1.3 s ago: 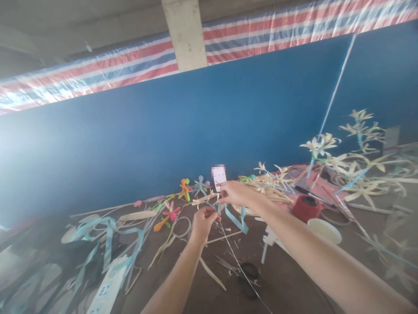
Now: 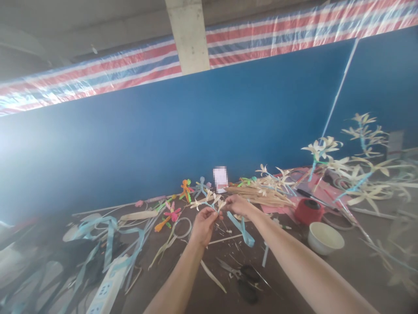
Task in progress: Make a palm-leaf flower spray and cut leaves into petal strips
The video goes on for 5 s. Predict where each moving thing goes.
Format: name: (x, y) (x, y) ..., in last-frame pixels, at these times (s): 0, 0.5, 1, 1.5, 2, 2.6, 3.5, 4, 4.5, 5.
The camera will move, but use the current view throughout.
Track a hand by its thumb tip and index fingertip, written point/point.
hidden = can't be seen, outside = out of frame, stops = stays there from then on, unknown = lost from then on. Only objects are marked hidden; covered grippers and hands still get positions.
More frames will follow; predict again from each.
palm-leaf flower spray on wire stem: (213, 208) (212, 206) (210, 206) (208, 206) (209, 207) (210, 209) (214, 215) stops
light blue ribbon strip: (242, 229) (243, 229) (242, 230) (245, 239) (242, 245) (226, 246) (227, 256) stops
left hand: (217, 213)/(215, 212) (216, 211)/(214, 210) (213, 210)/(210, 210) (209, 210)/(206, 210) (209, 211)/(207, 211) (213, 214)/(211, 214) (218, 220)/(216, 218) (217, 221)/(216, 220) stops
right hand: (224, 208)/(227, 210) (225, 206)/(225, 206) (226, 205)/(226, 205) (222, 215)/(218, 213) (221, 219)/(221, 222) (217, 218)/(216, 215) (222, 223)/(222, 222) (222, 222)/(221, 223) (223, 222)/(222, 223) (222, 226)/(221, 225)

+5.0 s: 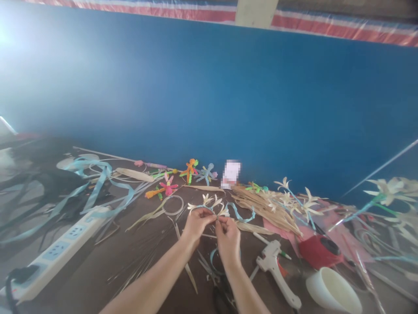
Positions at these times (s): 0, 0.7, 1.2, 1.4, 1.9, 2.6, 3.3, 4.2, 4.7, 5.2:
palm-leaf flower spray on wire stem: (213, 210) (213, 212) (215, 210) (216, 211) (216, 211) (217, 208) (222, 208) (220, 208) (219, 209) (223, 207)
left hand: (216, 216)/(214, 216) (216, 216)/(214, 216) (218, 216)/(218, 216) (218, 217)/(219, 217) (218, 218)/(218, 215) (218, 218)/(222, 212) (221, 221)/(224, 212) (216, 219)/(219, 214) stops
right hand: (218, 222)/(217, 220) (216, 224)/(216, 222) (218, 221)/(219, 220) (219, 221)/(220, 219) (219, 220)/(220, 219) (223, 217)/(222, 221) (225, 216)/(226, 220) (222, 216)/(222, 223) (220, 217)/(220, 221) (221, 218)/(219, 219)

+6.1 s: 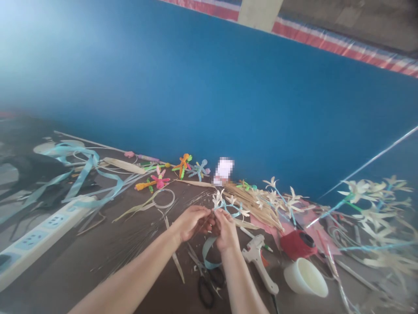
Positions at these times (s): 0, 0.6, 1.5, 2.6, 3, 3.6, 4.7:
palm-leaf flower spray on wire stem: (223, 205) (219, 205) (225, 197) (231, 181) (234, 182) (241, 180) (231, 179)
light blue ribbon strip: (207, 252) (207, 251) (220, 246) (224, 232) (224, 235) (229, 233) (234, 235)
left hand: (210, 211)/(213, 217) (210, 217)/(212, 217) (218, 206)/(217, 208) (220, 188)/(221, 190) (221, 190)/(222, 190) (229, 194)/(232, 190) (225, 191)/(224, 192)
right hand: (216, 209)/(215, 213) (215, 212)/(214, 214) (225, 202)/(225, 209) (226, 188)/(224, 191) (226, 187)/(223, 193) (236, 188)/(237, 191) (232, 191)/(231, 191)

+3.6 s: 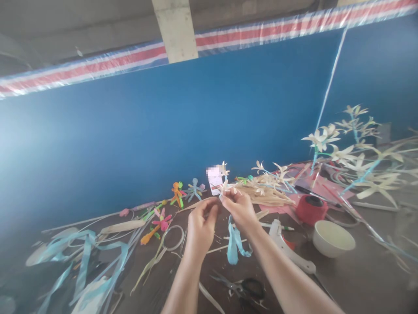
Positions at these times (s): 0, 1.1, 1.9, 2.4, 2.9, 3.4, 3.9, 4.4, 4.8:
palm-leaf flower spray on wire stem: (223, 188) (213, 192) (217, 188) (218, 190) (220, 192) (219, 194) (226, 191) (223, 194) (219, 192)
left hand: (217, 207)/(220, 201) (212, 206)/(212, 208) (216, 209)/(218, 204) (215, 207)/(218, 210) (215, 209)/(215, 212) (209, 209)/(211, 209) (213, 207)/(216, 206) (216, 209)/(215, 213) (212, 210)/(213, 211)
right hand: (222, 198)/(224, 199) (216, 204)/(218, 203) (216, 199)/(218, 204) (219, 202)/(221, 204) (218, 204)/(221, 205) (215, 203)/(218, 206) (218, 199)/(219, 204) (219, 205)/(220, 207) (215, 204)/(218, 208)

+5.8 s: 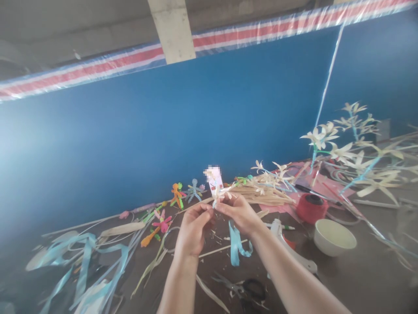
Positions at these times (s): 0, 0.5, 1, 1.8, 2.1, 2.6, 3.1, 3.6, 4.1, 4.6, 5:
palm-leaf flower spray on wire stem: (216, 194) (216, 196) (216, 195) (222, 196) (218, 194) (222, 194) (221, 199) (218, 196) (218, 194) (221, 187) (229, 187)
light blue ribbon strip: (236, 244) (237, 246) (238, 243) (235, 244) (231, 250) (231, 247) (231, 239) (232, 240) (230, 244) (235, 238) (248, 236)
left hand: (213, 210)/(212, 212) (212, 212)/(211, 213) (212, 211)/(211, 212) (209, 211)/(211, 210) (206, 210)/(207, 209) (211, 211)/(213, 208) (214, 216)/(215, 218) (211, 211)/(213, 216) (208, 213)/(211, 214) (214, 210)/(214, 199) (228, 201)/(230, 193)
right hand: (217, 205)/(219, 206) (219, 205)/(221, 208) (218, 205)/(219, 208) (218, 207)/(217, 208) (212, 206)/(210, 207) (216, 203)/(217, 208) (220, 213)/(219, 217) (218, 206)/(219, 211) (214, 207)/(214, 210) (224, 201)/(223, 209) (232, 203)/(228, 208)

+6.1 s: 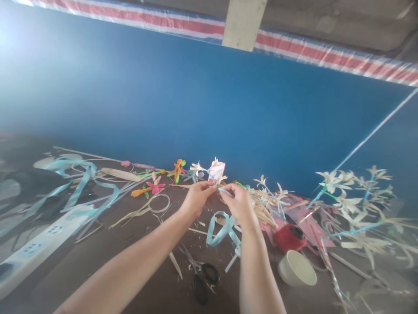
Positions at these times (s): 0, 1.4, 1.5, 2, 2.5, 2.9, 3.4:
palm-leaf flower spray on wire stem: (214, 179) (188, 200) (187, 197) (189, 198) (190, 200) stops
light blue ribbon strip: (223, 229) (223, 182) (226, 175) (209, 206) (208, 206) (205, 208) (207, 205)
white hot glue gun: (238, 248) (238, 248) (238, 248) (238, 248) (246, 246) (216, 223) (207, 222)
left hand: (218, 186)/(218, 187) (190, 201)/(188, 203) (190, 202)/(188, 202) (192, 202)/(189, 203) (193, 205)/(192, 206) stops
right hand: (223, 191)/(220, 191) (233, 175)/(231, 172) (237, 165)/(236, 161) (241, 197)/(242, 192) (253, 256)/(254, 245) (224, 229)/(219, 223) (211, 224)/(206, 224)

